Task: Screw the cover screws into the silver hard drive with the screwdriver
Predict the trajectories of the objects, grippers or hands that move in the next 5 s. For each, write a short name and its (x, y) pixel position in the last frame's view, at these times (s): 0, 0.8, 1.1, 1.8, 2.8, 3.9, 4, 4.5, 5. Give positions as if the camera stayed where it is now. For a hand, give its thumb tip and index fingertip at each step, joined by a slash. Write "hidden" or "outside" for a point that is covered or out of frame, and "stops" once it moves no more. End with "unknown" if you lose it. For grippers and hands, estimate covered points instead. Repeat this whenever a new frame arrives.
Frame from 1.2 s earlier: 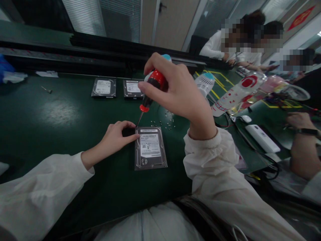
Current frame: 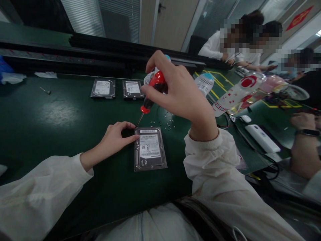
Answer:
right hand: (146, 88)/(148, 79) (140, 85)/(145, 80) (142, 87)/(142, 78) (146, 90)/(143, 76) (148, 90)/(145, 79) (147, 87)/(150, 80) (145, 84)/(151, 80) (145, 85)/(149, 78) (146, 87)/(146, 76)

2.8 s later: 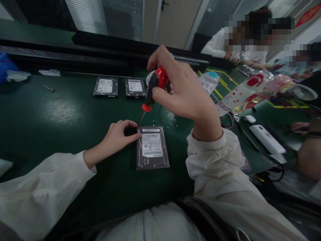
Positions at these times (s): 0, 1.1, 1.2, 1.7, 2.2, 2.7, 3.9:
right hand: (152, 88)/(149, 77) (151, 85)/(154, 78) (149, 82)/(155, 78) (149, 82)/(153, 76) (150, 85)/(151, 73) (144, 83)/(153, 76) (148, 83)/(154, 77)

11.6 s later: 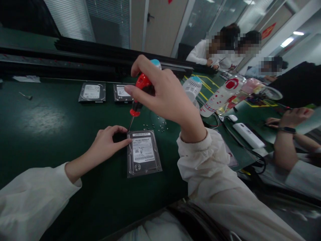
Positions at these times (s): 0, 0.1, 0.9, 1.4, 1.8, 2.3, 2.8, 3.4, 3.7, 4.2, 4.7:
right hand: (132, 87)/(132, 83) (136, 94)/(131, 81) (141, 93)/(136, 83) (139, 89)/(136, 85) (137, 87)/(135, 84) (136, 88)/(136, 82) (137, 92)/(136, 83) (135, 87)/(142, 81) (128, 85)/(141, 80) (128, 88)/(138, 84) (136, 94)/(137, 83)

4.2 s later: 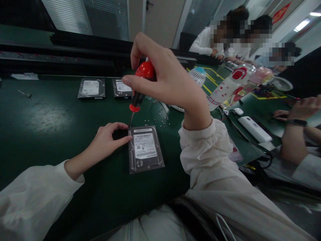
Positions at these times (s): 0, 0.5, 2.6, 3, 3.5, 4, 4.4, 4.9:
red and black screwdriver: (138, 94) (138, 94) (257, 40) (200, 138) (191, 144) stops
left hand: (132, 136)/(128, 129) (132, 136)/(128, 129) (130, 133)/(128, 130) (130, 129)/(128, 129) (129, 127)/(127, 129) (150, 117)/(149, 119) (133, 110)/(135, 113) (136, 156)/(134, 140)
right hand: (126, 79)/(136, 75) (135, 86)/(136, 74) (306, 13)/(279, 10) (200, 142)/(203, 137) (190, 150)/(190, 143) (189, 149)/(188, 143) (188, 152)/(190, 144) (155, 164)/(153, 147)

